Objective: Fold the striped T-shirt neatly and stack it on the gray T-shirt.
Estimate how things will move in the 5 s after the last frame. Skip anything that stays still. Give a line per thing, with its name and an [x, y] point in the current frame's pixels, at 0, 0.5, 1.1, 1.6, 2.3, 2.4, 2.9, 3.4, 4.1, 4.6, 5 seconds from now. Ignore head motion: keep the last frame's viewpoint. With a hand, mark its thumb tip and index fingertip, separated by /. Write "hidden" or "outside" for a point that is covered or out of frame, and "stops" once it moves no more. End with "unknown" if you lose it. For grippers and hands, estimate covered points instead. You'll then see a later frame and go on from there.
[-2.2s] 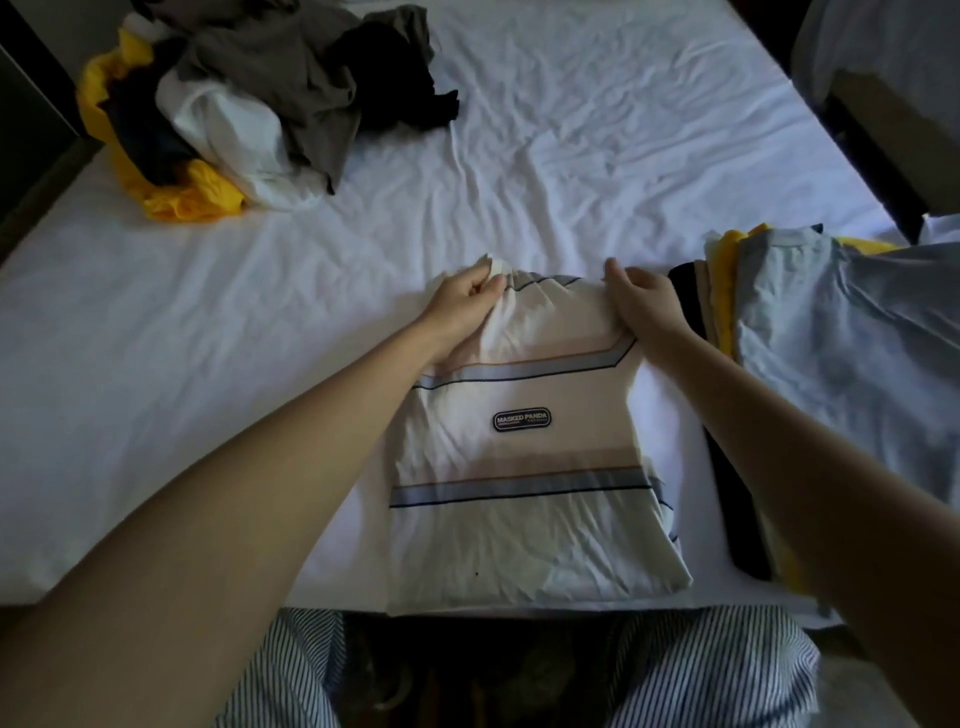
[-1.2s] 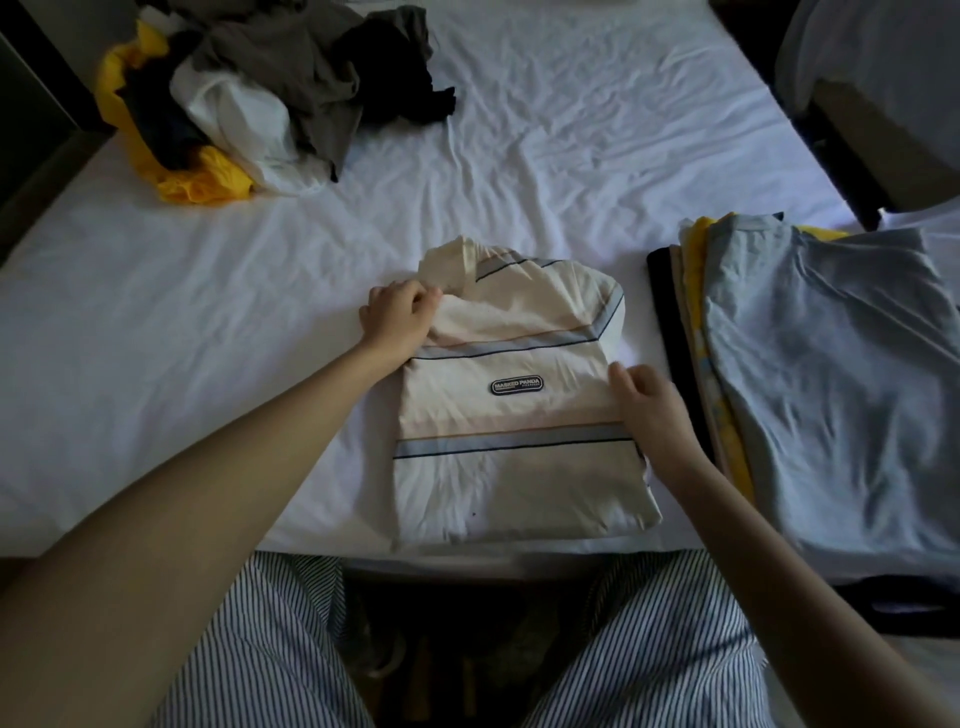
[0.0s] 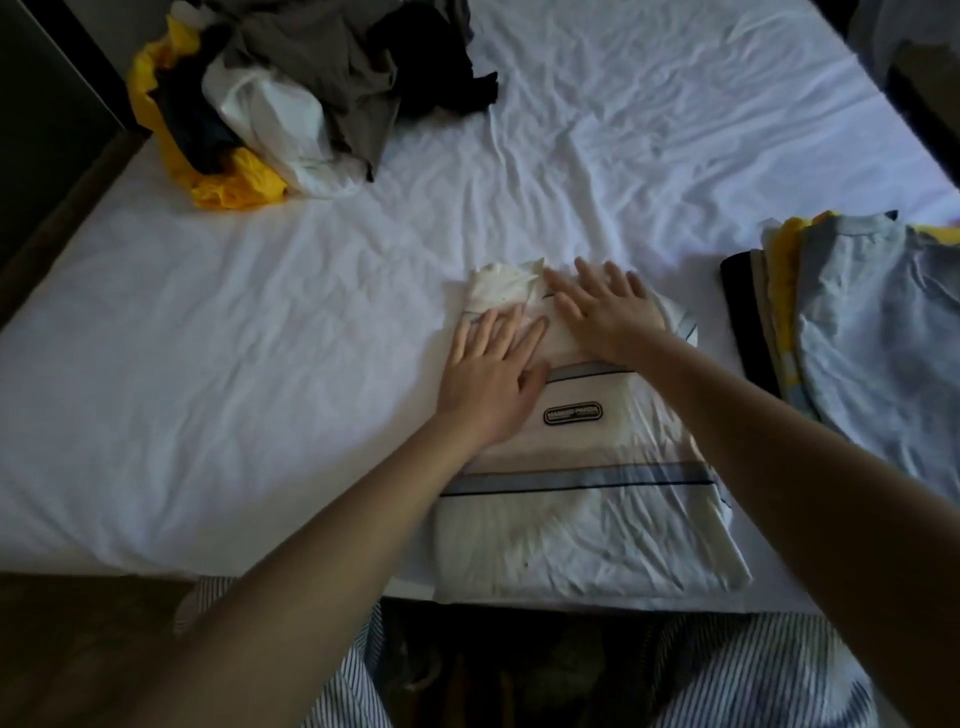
cream striped T-shirt: [579, 423] [579, 423] [579, 423] [579, 423] [579, 423] [579, 423] [572, 432] [586, 439] [843, 373] outside outside
left hand: [546, 361]/[538, 315] [534, 378]/[520, 337] [561, 580]/[586, 521] [654, 487]/[633, 441] [560, 488]/[566, 429] [526, 486]/[523, 414] [487, 423]/[460, 406] [525, 405]/[535, 400] [731, 288]/[765, 259] [894, 363]/[850, 363] [873, 452]/[868, 447]
right hand: [555, 302]/[552, 265] [571, 368]/[565, 341] [610, 615]/[586, 548] [650, 555]/[650, 501] [609, 515]/[604, 455] [628, 515]/[632, 440] [663, 407]/[666, 426] [651, 426]/[650, 434] outside outside outside

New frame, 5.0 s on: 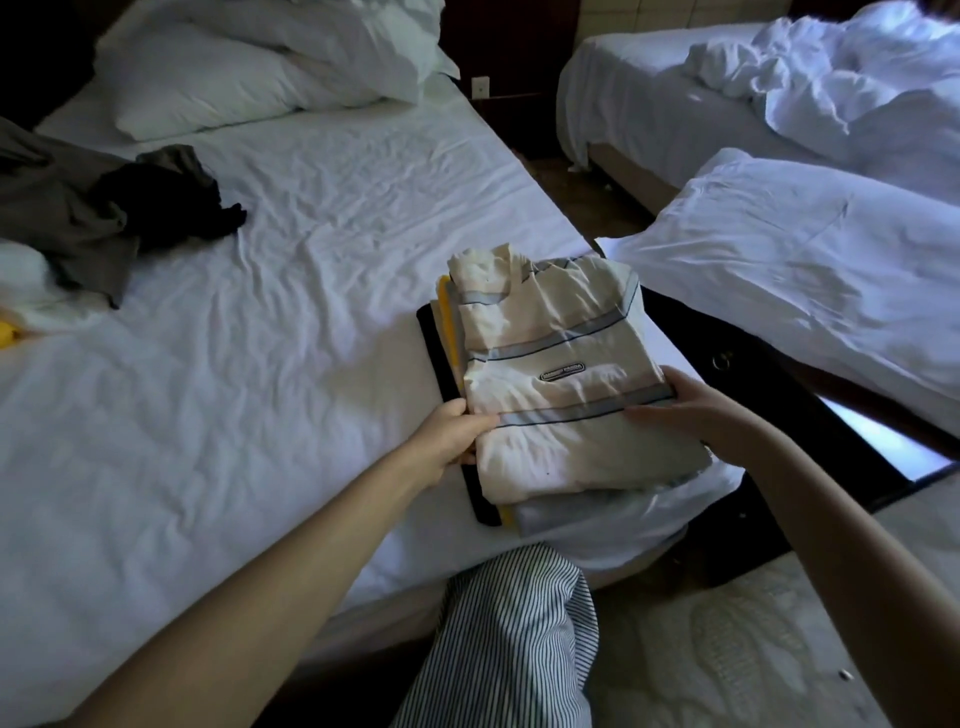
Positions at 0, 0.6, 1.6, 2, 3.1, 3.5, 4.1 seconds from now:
cream striped T-shirt: [567, 375] [576, 391] [560, 406] [544, 371] [551, 371] [532, 353] [559, 367]
left hand: [501, 416]/[499, 414] [509, 381]/[468, 341] [600, 308]/[581, 288] [562, 244]/[549, 237] [670, 451]/[632, 346] [538, 345]/[574, 367] [660, 504]/[657, 408]
right hand: [624, 410]/[622, 391] [606, 352]/[625, 307] [648, 394]/[671, 404] [633, 354]/[642, 361] [648, 359]/[659, 379] [645, 380]/[640, 359] [722, 428]/[711, 396]

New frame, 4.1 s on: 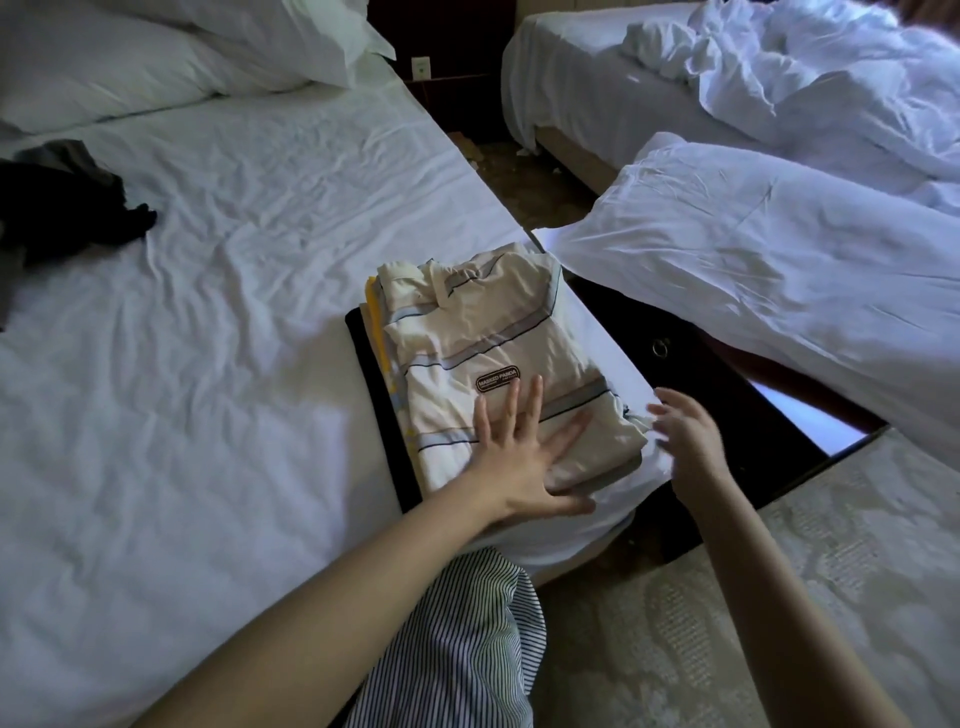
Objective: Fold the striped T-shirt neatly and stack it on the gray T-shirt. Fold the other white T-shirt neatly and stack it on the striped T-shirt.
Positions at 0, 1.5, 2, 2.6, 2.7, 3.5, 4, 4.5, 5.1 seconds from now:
white T-shirt: outside outside outside outside outside [50, 490] [138, 451] [167, 447] [157, 443]
left hand: [594, 507]/[589, 409] [42, 439]/[30, 408] outside outside outside outside outside outside [51, 538]/[66, 513]
right hand: [653, 424]/[644, 392] [154, 397]/[154, 358] [126, 406]/[138, 382] [116, 407]/[135, 383] [105, 408]/[130, 381] [69, 530]/[93, 547] [134, 344]/[104, 384] [163, 453]/[146, 444] [125, 529]/[113, 478]

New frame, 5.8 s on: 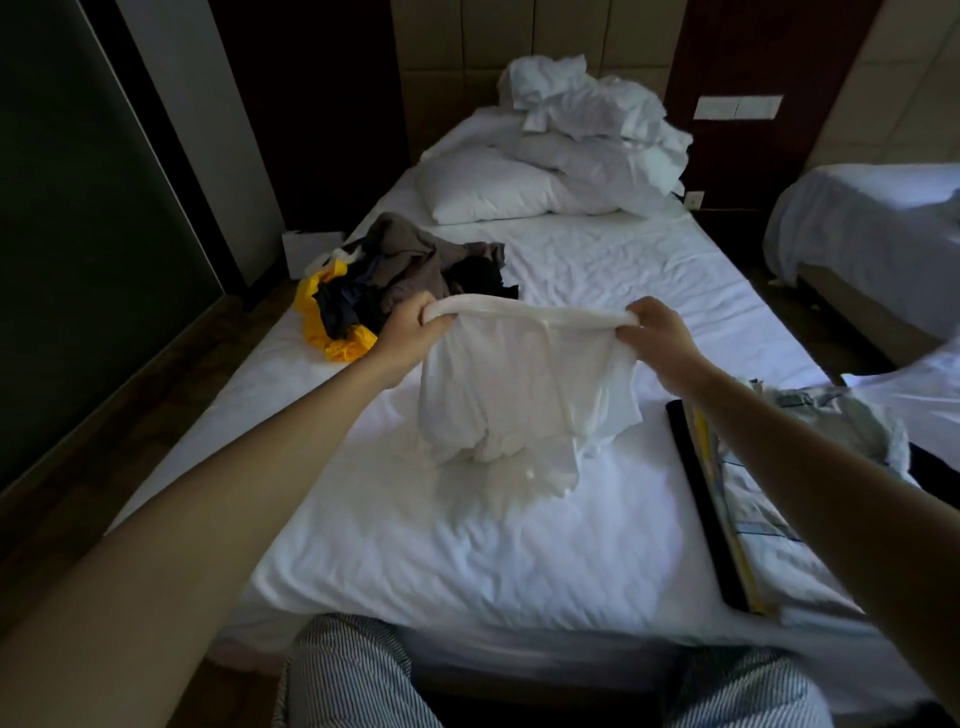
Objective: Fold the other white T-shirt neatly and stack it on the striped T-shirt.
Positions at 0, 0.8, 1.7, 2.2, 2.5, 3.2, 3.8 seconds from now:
white T-shirt: [528, 383] [553, 415] [544, 419] [541, 417] [543, 418] [524, 309] [531, 280]
left hand: [454, 314]/[439, 323] [480, 360]/[460, 355] [480, 371]/[465, 366] [440, 342]/[448, 342] [441, 354]/[442, 355] [423, 202]/[392, 239] [403, 172]/[410, 174]
right hand: [620, 333]/[621, 329] [636, 385]/[649, 380] [627, 375]/[639, 371] [653, 377]/[638, 357] [665, 377]/[657, 389] [678, 203]/[706, 222] [701, 168]/[691, 178]

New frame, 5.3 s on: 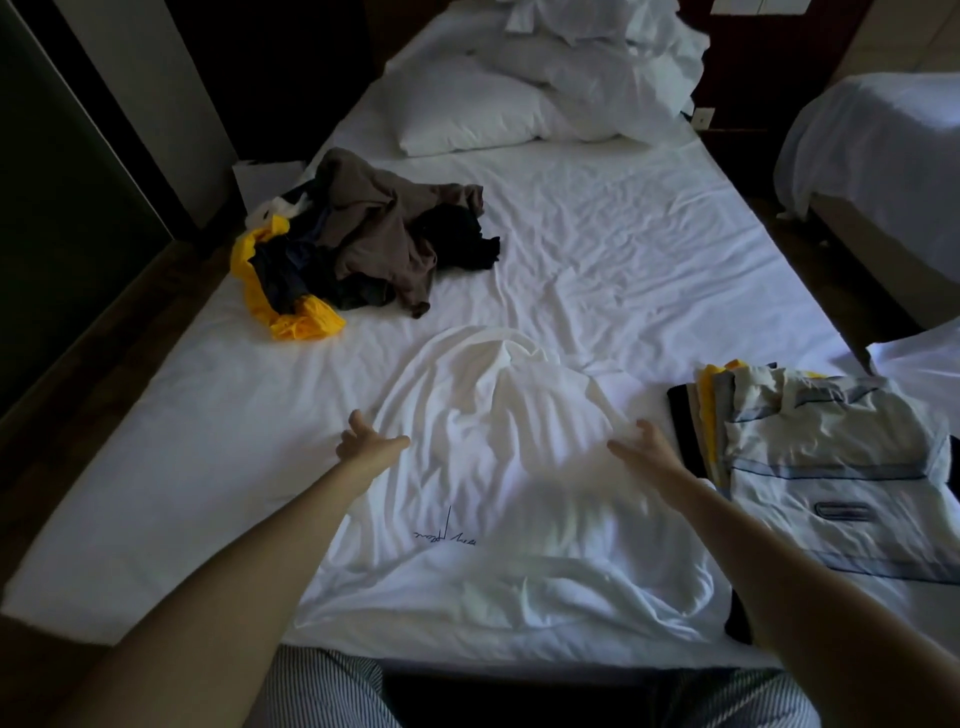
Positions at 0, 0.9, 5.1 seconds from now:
white T-shirt: [507, 480] [523, 486] [468, 469]
left hand: [406, 437]/[361, 414] [394, 384]/[413, 398] [247, 549]/[242, 543]
right hand: [607, 443]/[626, 429] [616, 412]/[610, 423] [677, 546]/[670, 560]

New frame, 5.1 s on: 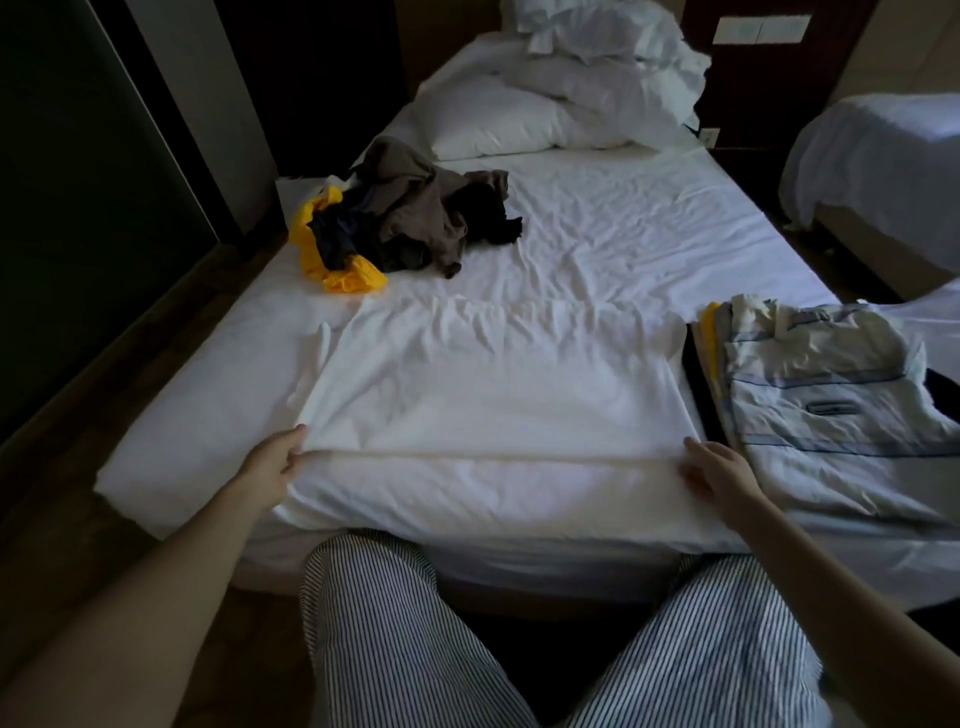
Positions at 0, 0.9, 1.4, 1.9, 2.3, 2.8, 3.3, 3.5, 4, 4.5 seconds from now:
white T-shirt: [498, 383] [493, 383] [498, 383] [488, 375] [511, 372] [530, 386] [550, 394] [560, 396] [561, 397] [541, 390]
left hand: [310, 433]/[309, 423] [340, 418]/[301, 398] [502, 408]/[501, 391] [642, 353]/[633, 362] [688, 366]/[682, 370] [678, 321]/[676, 328] [706, 303]/[712, 305] [710, 309]/[719, 312] [713, 308]/[720, 309] [652, 304]/[673, 316]
right hand: [683, 440]/[678, 452] [650, 439]/[673, 414] [614, 421]/[615, 396] [653, 430]/[655, 402] [670, 403]/[673, 383] [659, 368]/[677, 382] [691, 372]/[705, 384] [686, 357]/[701, 382] [698, 387]/[715, 402] [688, 404]/[676, 403]

